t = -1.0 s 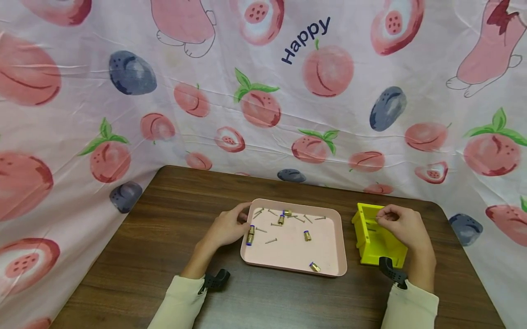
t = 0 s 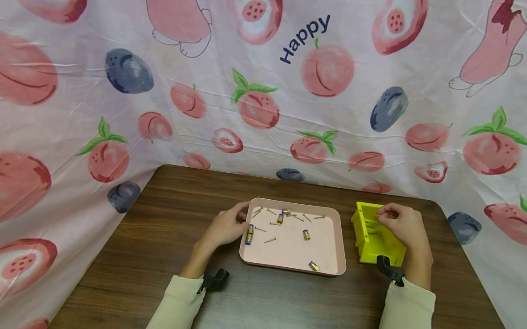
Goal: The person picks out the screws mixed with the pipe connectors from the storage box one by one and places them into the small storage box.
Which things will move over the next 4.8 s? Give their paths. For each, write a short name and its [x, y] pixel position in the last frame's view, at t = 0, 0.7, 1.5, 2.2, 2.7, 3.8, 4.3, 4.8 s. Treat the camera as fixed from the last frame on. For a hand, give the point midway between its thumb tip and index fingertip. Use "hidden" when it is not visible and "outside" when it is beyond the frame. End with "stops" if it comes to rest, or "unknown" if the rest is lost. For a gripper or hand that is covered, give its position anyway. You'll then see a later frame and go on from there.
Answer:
right hand: [369, 215] [361, 210] [337, 209] [318, 212] [307, 214] [288, 214] [275, 215] [268, 221]

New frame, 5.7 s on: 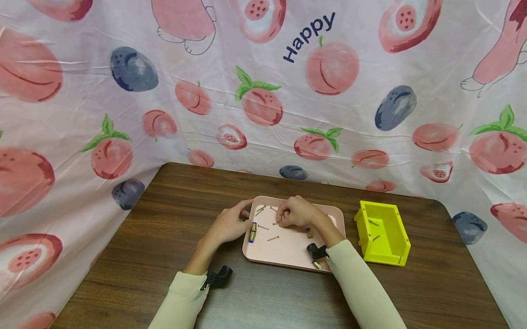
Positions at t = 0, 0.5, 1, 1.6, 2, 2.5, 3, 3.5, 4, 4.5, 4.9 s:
small metal screw: [278, 223] [278, 226] [277, 226] [282, 224] [288, 225] [295, 221] [306, 218] [332, 214] [364, 211] [378, 213] [378, 215]
right hand: [270, 223] [270, 224] [272, 222] [277, 219] [283, 219] [290, 221] [300, 219] [326, 213] [358, 209] [371, 209] [373, 210]

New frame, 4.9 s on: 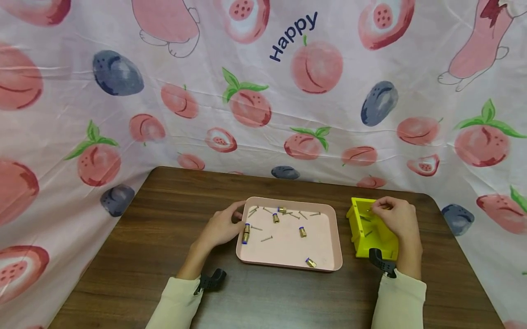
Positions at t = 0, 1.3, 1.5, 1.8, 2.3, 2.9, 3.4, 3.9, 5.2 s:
small metal screw: [267, 239] [267, 239] [267, 239] [267, 239] [267, 239] [267, 239] [266, 238] [265, 240] [305, 222]
right hand: [364, 207] [324, 199] [314, 201] [300, 202] [270, 212] [261, 228] [261, 233] [262, 234] [297, 220]

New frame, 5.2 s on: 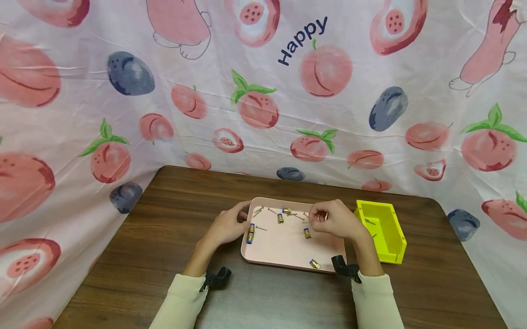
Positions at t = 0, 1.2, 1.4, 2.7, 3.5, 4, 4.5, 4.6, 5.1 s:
small metal screw: [310, 225] [367, 217] [376, 217] [372, 230] stops
right hand: [302, 223] [358, 211] [367, 211] [368, 209] [328, 204] [310, 210] [312, 215] [311, 216] [307, 219]

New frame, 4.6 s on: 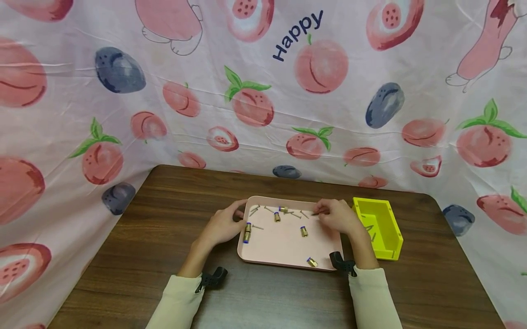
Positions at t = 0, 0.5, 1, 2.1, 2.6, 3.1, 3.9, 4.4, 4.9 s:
small metal screw: [315, 215] [314, 218] [310, 222] [310, 230] [310, 228] [315, 221] [344, 212] [368, 213] [368, 223]
right hand: [308, 214] [303, 217] [304, 218] [305, 228] [304, 228] [308, 224] [340, 214] [363, 212] [367, 210]

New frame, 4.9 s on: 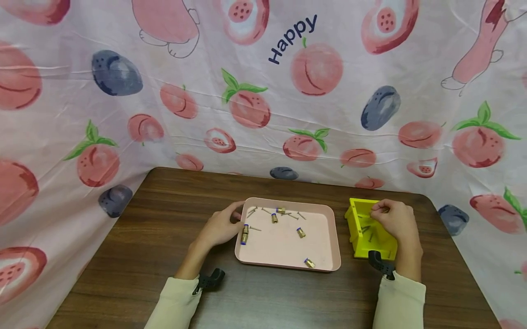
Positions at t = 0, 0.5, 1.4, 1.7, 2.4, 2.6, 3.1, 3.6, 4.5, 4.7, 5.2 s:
small metal screw: [301, 216] [301, 216] [301, 216] [301, 216] [301, 215] [300, 216] [294, 222] [290, 222] [310, 216] [322, 213] [350, 209]
small metal screw: [293, 217] [293, 217] [293, 217] [293, 217] [293, 217] [293, 217] [288, 223] [278, 222] stops
right hand: [364, 212] [363, 210] [318, 203] [306, 205] [293, 215] [292, 217] [289, 222] [285, 223] [306, 217] [316, 214] [344, 210]

